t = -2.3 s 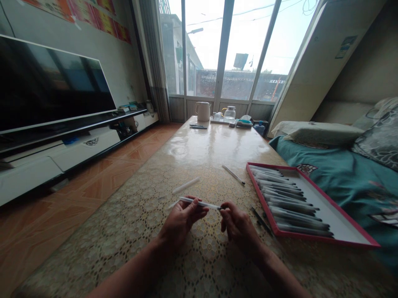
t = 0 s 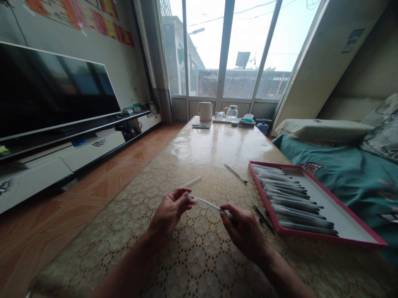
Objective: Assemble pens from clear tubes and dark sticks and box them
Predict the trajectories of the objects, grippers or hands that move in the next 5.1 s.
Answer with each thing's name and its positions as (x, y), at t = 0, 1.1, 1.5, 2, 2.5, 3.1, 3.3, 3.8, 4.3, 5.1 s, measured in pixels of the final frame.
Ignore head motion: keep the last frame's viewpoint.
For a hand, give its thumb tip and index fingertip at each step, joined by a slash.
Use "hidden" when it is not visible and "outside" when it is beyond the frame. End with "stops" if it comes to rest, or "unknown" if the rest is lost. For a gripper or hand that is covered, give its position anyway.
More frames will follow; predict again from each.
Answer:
clear pen with dark refill: (213, 206) (208, 210) (208, 212) (209, 213) (210, 207) (211, 210) (212, 208) (211, 211) (213, 216) (221, 200)
small clear pen cap: (190, 198) (198, 204) hidden hidden hidden hidden hidden hidden hidden (210, 196)
left hand: (192, 194)/(190, 191) (200, 198)/(200, 206) (201, 201)/(200, 209) (203, 201)/(201, 210) (201, 198)/(202, 203) (202, 199)/(202, 204) (203, 199)/(203, 203) (203, 202)/(203, 205) (207, 207)/(206, 210) (202, 198)/(204, 197)
right hand: (222, 214)/(220, 215) (217, 218)/(220, 226) (215, 216)/(218, 233) (216, 216)/(218, 232) (219, 215)/(221, 223) (218, 216)/(219, 225) (219, 216)/(219, 217) (217, 216)/(219, 228) (219, 217)/(221, 235) (229, 208)/(229, 217)

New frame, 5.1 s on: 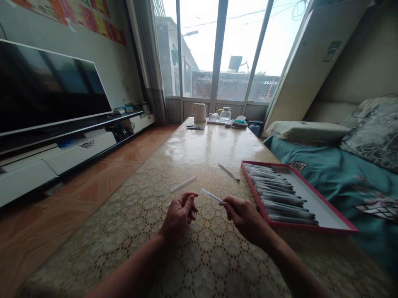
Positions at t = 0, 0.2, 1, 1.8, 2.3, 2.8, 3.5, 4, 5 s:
clear pen with dark refill: (215, 198) (225, 196) (271, 176) hidden hidden hidden hidden hidden hidden
clear pen tube: (183, 184) (183, 184) (183, 184) (183, 184) (185, 183) (191, 172) (191, 197) stops
small clear pen cap: (205, 192) (213, 191) hidden hidden hidden hidden hidden hidden hidden
thin dark pen refill: (254, 214) (254, 214) (254, 214) hidden hidden (246, 204) (234, 210) (232, 208) (228, 202)
left hand: (197, 196)/(198, 196) (198, 197)/(199, 197) (200, 199)/(200, 200) (181, 191)/(180, 188) (178, 186)/(181, 184) (190, 182)/(189, 184) (198, 199)/(192, 196) (194, 198)/(190, 198) (188, 196)/(188, 197)
right hand: (223, 204)/(222, 214) (236, 203)/(234, 209) (279, 179)/(274, 176) (246, 208)/(243, 209) (257, 213)/(250, 214) (254, 211)/(247, 211) (244, 198)/(240, 197) (208, 186)/(204, 186) (233, 208)/(233, 211)

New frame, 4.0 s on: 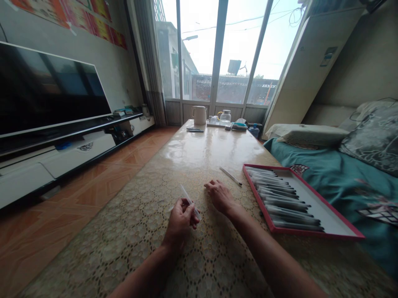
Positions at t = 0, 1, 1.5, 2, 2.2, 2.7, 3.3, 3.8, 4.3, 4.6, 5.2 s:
clear pen tube: (190, 201) (191, 203) (187, 201) (193, 205) (199, 202) (208, 212) (189, 199) (193, 200) (206, 199) (197, 199) (200, 202)
thin dark pen refill: (235, 213) (231, 207) (225, 204) (231, 199) (232, 199) (230, 200) (223, 208) (220, 208) (200, 199) (195, 200) (194, 201)
left hand: (197, 203)/(193, 203) (190, 201)/(191, 202) (188, 194)/(189, 201) (203, 207)/(201, 195) (204, 207)/(199, 204) (207, 213)/(203, 208) (178, 195)/(180, 195) (183, 196)/(185, 196) (191, 199)/(195, 199) (190, 198)/(193, 198) (195, 203)/(197, 200)
right hand: (210, 190)/(206, 190) (236, 213)/(236, 216) (233, 210)/(233, 213) (238, 204)/(237, 208) (239, 203)/(238, 207) (236, 203)/(235, 206) (233, 212)/(232, 215) (232, 214)/(230, 217) (251, 200)/(245, 201) (261, 204)/(255, 203) (235, 205)/(236, 207)

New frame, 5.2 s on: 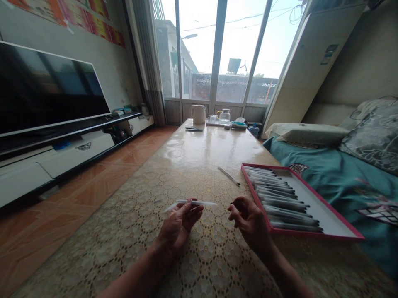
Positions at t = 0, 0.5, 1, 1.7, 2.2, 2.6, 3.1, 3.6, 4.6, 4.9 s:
clear pen tube: (197, 203) (201, 205) (202, 206) (203, 207) (202, 206) (203, 207) (203, 207) (203, 207) (219, 203) (216, 209)
small clear pen cap: (170, 208) (170, 208) (170, 208) (170, 208) (170, 208) (170, 208) (170, 208) (170, 208) (176, 204) (183, 199)
thin dark pen refill: (191, 202) (196, 204) (196, 205) (198, 206) (197, 205) (198, 206) (198, 206) (198, 206) hidden hidden
small black end plug: (231, 204) (222, 210) (223, 210) (224, 212) (223, 211) (223, 211) (223, 211) (224, 213) hidden hidden
left hand: (192, 204)/(194, 201) (197, 204)/(198, 203) (198, 204)/(198, 203) (201, 203)/(199, 204) (200, 203)/(199, 203) (200, 203)/(199, 204) (199, 203)/(198, 204) (200, 203)/(198, 204) (176, 203)/(177, 205) (186, 195)/(183, 190)
right hand: (232, 206)/(234, 208) (221, 213)/(223, 213) (223, 210)/(224, 217) (224, 211)/(223, 223) (223, 211)/(222, 219) (223, 212)/(222, 219) (223, 212)/(222, 220) (223, 213)/(225, 225) (226, 212)/(224, 213) (226, 218)/(225, 222)

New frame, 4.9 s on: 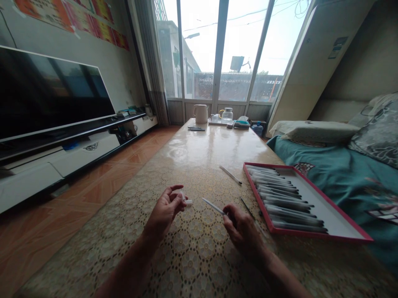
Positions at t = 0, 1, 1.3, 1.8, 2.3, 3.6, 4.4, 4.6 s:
clear pen tube: (216, 208) (212, 213) (211, 214) (212, 216) (264, 184) hidden hidden hidden
small clear pen cap: (182, 197) (201, 209) (213, 201) (232, 188) (251, 176) hidden hidden hidden
thin dark pen refill: (249, 210) (249, 210) (249, 210) (249, 210) (249, 210) (244, 205) (254, 196) (242, 196)
left hand: (185, 193)/(184, 189) (204, 207)/(203, 210) (204, 206)/(203, 210) (205, 208)/(205, 209) (195, 197)/(193, 193) (186, 205)/(190, 200) (196, 204)/(196, 203) (198, 205)/(197, 203)
right hand: (226, 216)/(224, 220) (220, 219)/(224, 225) (219, 219)/(223, 228) (218, 219)/(222, 235) (276, 196)/(269, 192) (255, 212)/(250, 216) (256, 204)/(256, 206) (246, 207)/(247, 210)

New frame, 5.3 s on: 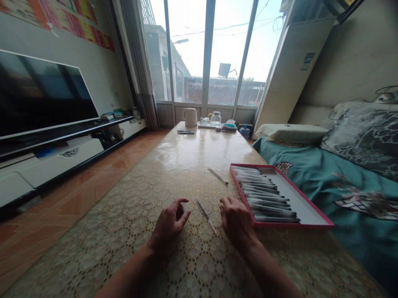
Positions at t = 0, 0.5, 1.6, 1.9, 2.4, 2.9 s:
thin dark pen refill: (206, 215) (206, 215) (194, 215) (195, 213) (195, 210) (190, 198)
right hand: (223, 209)/(220, 208) (239, 208)/(233, 203) (199, 223)/(200, 222) (201, 220)/(200, 221) (200, 218)/(199, 219) (190, 206)/(190, 209)

